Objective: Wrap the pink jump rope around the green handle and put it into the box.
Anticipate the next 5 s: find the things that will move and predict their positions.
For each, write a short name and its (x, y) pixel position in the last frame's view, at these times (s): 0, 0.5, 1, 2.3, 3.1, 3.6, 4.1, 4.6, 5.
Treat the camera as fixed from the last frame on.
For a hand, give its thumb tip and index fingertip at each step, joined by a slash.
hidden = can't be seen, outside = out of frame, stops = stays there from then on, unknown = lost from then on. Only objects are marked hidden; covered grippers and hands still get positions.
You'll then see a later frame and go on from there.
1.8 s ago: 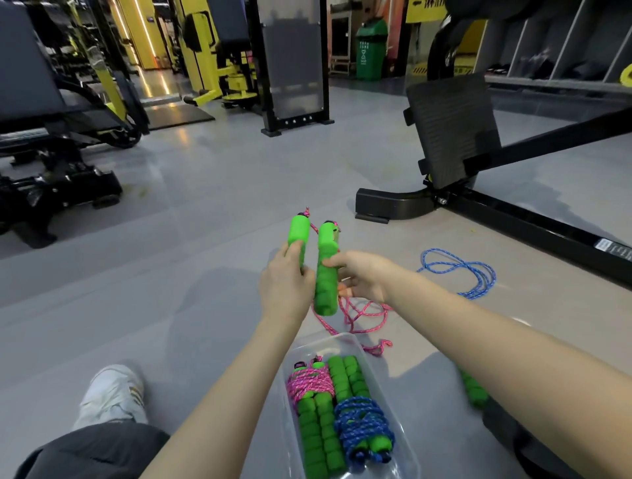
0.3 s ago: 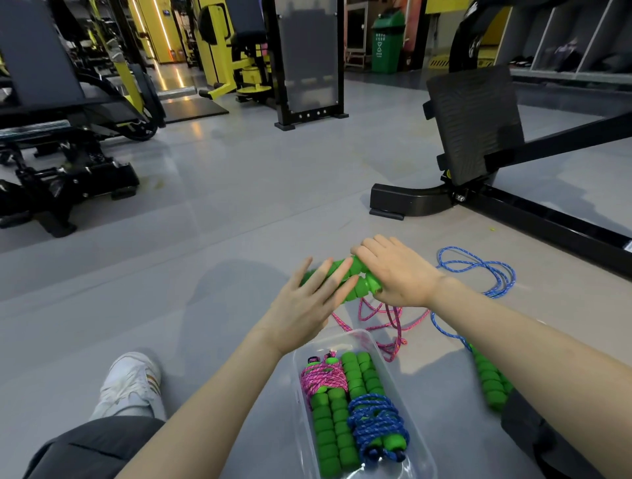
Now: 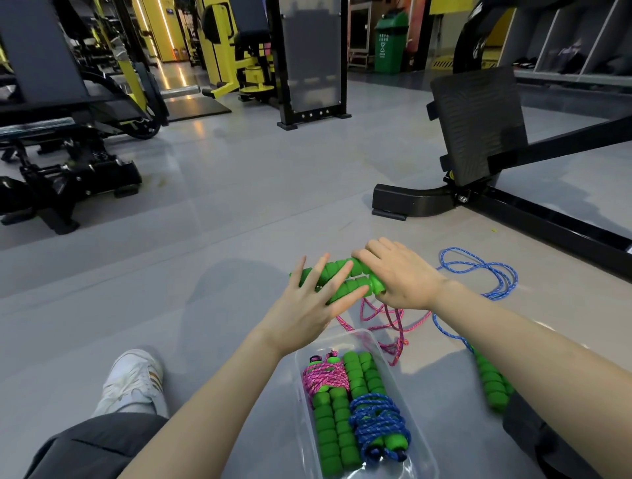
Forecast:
pink jump rope with green handles: (351, 278) (355, 280) (346, 265) (286, 220) (298, 249) (369, 285) (357, 229) (303, 223) (319, 255)
left hand: (330, 300)/(364, 279) (328, 301)/(360, 284) (316, 282)/(354, 272) (256, 248)/(282, 227) (269, 264)/(293, 251) (332, 299)/(357, 287) (323, 251)/(349, 232) (278, 248)/(300, 225) (294, 271)/(319, 257)
right hand: (382, 292)/(361, 260) (380, 290)/(362, 261) (364, 273)/(358, 249) (357, 247)/(351, 251) (343, 254)/(352, 271) (350, 228)/(360, 245) (365, 230)/(387, 241) (342, 240)/(336, 256) (335, 243)/(370, 255)

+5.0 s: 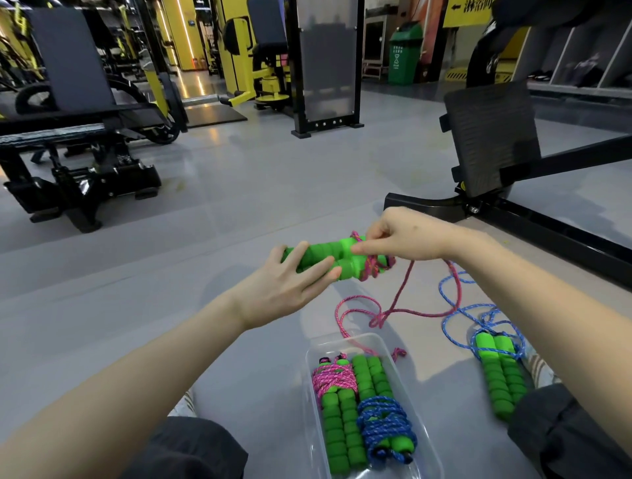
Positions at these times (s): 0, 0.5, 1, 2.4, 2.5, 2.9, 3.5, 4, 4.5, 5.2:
pink jump rope with green handles: (334, 259) (399, 277) (338, 238) (356, 240) (346, 235) (325, 244) (410, 295) (357, 227) (313, 236) (293, 254)
left hand: (310, 272)/(333, 260) (363, 289)/(392, 277) (306, 263)/(331, 240) (318, 268)/(350, 243) (312, 264)/(340, 237) (303, 263)/(328, 245) (375, 307)/(403, 295) (321, 253)/(351, 229) (294, 256)/(314, 237) (265, 278)/(298, 252)
right hand: (350, 248)/(382, 260) (391, 211)/(398, 237) (367, 255)/(354, 268) (383, 243)/(387, 253) (378, 247)/(369, 258) (358, 248)/(375, 269) (383, 220)/(397, 248) (379, 234)/(384, 245) (351, 269)/(356, 280) (368, 257)/(380, 269)

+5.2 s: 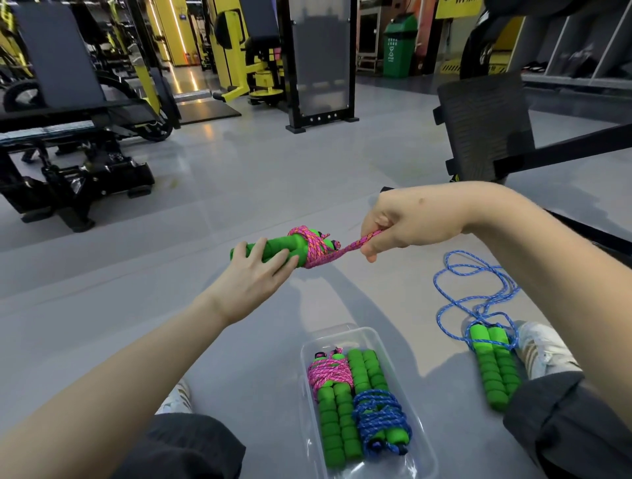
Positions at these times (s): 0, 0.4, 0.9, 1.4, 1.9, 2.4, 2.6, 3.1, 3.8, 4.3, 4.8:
pink jump rope with green handles: (284, 250) (370, 295) (360, 229) (317, 223) (327, 245) (343, 252) (344, 253) (344, 278) (344, 276) (353, 262) (347, 272)
left hand: (258, 274)/(290, 248) (337, 301)/(361, 294) (325, 253)/(357, 228) (299, 254)/(316, 225) (303, 268)/(330, 243) (319, 274)/(346, 250) (316, 273)/(345, 250) (314, 293)/(345, 273) (320, 294)/(348, 274) (316, 265)/(347, 260) (320, 261)/(345, 253)
right hand: (359, 251)/(371, 263) (394, 206)/(399, 213) (396, 230)/(414, 244) (362, 223)/(368, 229) (360, 229)/(366, 217) (374, 224)/(375, 219) (378, 253)/(377, 215) (377, 283)/(369, 255) (379, 275)/(357, 249) (377, 280)/(359, 233) (368, 282)/(354, 235)

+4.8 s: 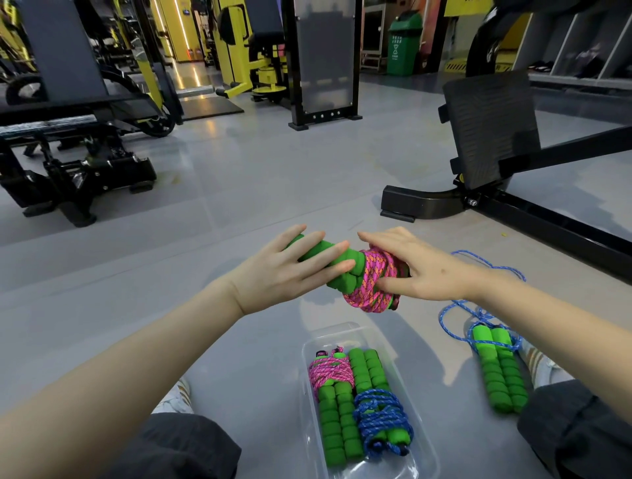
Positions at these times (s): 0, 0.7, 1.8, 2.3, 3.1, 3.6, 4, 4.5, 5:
pink jump rope with green handles: (351, 271) (344, 261) (352, 351) (359, 351) (336, 409) (331, 405) (335, 405) stops
left hand: (323, 258)/(349, 251) (299, 250)/(329, 235) (301, 323)/(348, 319) (324, 323)/(354, 312) (322, 372)/(338, 368) (334, 383)/(345, 350) (344, 388)/(347, 355) (363, 405)/(354, 362) (362, 401)/(354, 369)
right hand: (372, 281)/(358, 233) (367, 298)/(363, 228) (375, 391)/(361, 337) (380, 390)/(368, 329) (327, 449)/(344, 397) (323, 458)/(338, 416) (346, 424)/(345, 427) (377, 437)/(349, 400) (370, 411)/(357, 402)

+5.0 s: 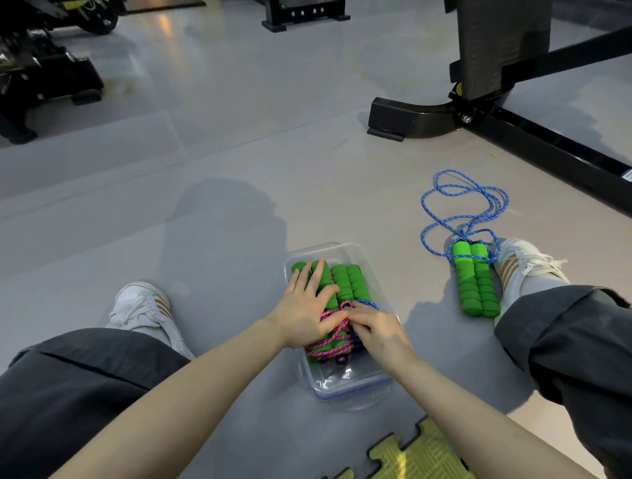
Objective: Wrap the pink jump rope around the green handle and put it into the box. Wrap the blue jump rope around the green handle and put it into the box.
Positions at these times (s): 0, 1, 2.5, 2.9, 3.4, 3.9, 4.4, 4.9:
blue jump rope with green handles: (475, 275) (475, 275) (475, 275) (441, 269) (425, 260) (421, 258) (400, 212) (282, 124)
left hand: (344, 310)/(337, 282) (348, 313)/(334, 289) (437, 277)/(425, 265) (430, 273)/(425, 245) (414, 285)/(430, 259) (401, 280)/(431, 254) (378, 215)/(399, 218) (235, 125)/(285, 125)
right hand: (351, 318)/(339, 311) (337, 361)/(338, 302) (465, 284)/(473, 253) (428, 269)/(439, 268) (457, 265)/(450, 267) (459, 263)/(457, 265) (412, 238)/(411, 182) (330, 171)/(327, 162)

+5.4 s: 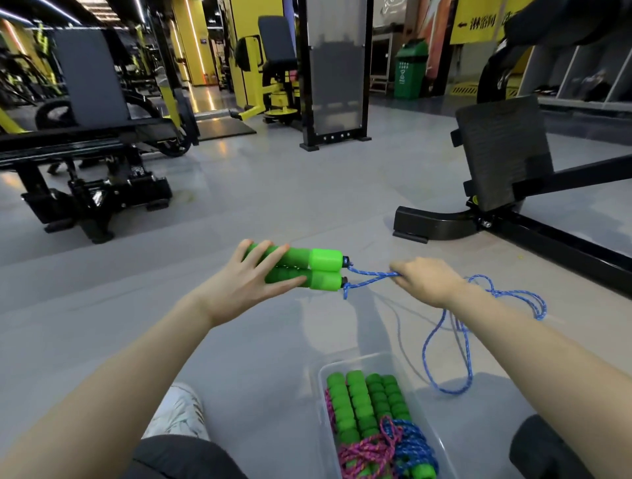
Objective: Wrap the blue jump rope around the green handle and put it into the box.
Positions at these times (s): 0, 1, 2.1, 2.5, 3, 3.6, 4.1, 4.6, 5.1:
blue jump rope with green handles: (299, 268) (349, 287) (350, 306) (348, 296) (337, 247) (325, 290) (395, 310) (346, 268) (384, 327)
left hand: (261, 268)/(300, 263) (314, 298)/(358, 290) (321, 322)/(355, 314) (322, 310)/(353, 303) (308, 270)/(337, 258) (292, 306)/(329, 296) (367, 326)/(392, 318) (321, 287)/(343, 276) (355, 339)/(381, 333)
right hand: (392, 271)/(398, 274) (377, 310)/(359, 268) (380, 323)/(357, 288) (375, 314)/(362, 253) (393, 276)/(402, 282) (370, 294)/(371, 297) (395, 249)/(397, 266) (382, 294)/(373, 307) (379, 269)/(403, 292)

